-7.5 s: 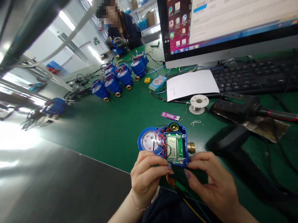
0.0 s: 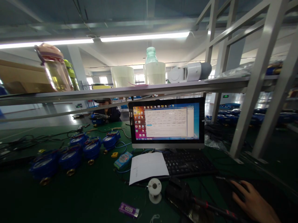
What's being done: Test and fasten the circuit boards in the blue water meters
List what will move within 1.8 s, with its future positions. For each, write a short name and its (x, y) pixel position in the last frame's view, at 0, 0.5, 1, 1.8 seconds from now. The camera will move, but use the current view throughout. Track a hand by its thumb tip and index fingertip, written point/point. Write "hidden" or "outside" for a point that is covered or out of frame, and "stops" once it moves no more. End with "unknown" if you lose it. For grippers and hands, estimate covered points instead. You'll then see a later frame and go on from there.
black computer mouse: hidden (237, 192) (232, 198) (232, 198)

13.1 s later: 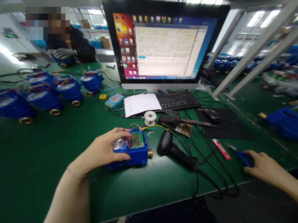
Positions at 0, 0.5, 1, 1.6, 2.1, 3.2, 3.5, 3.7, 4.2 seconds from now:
blue-handled cutting pliers: (241, 155) (172, 147) (151, 145) stops
right hand: (244, 159)/(244, 153) (172, 152)/(162, 135) (154, 147)/(149, 134) (157, 140)/(146, 134) stops

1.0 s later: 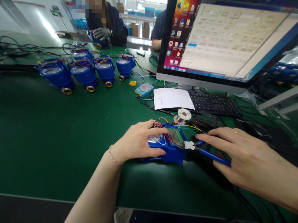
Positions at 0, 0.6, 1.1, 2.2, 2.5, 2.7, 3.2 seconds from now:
right hand: (208, 153)/(198, 137) (209, 146)/(194, 135) (209, 145)/(194, 137) stops

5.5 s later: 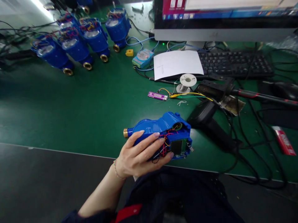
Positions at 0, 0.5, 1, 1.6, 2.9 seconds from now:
blue water meter with open circuit board: (161, 138) (158, 119) (157, 116) (156, 120) (159, 124)
left hand: (161, 152)/(172, 156) (154, 135)/(158, 119) (153, 129)/(156, 108) (152, 135)/(150, 101) (154, 140)/(163, 125)

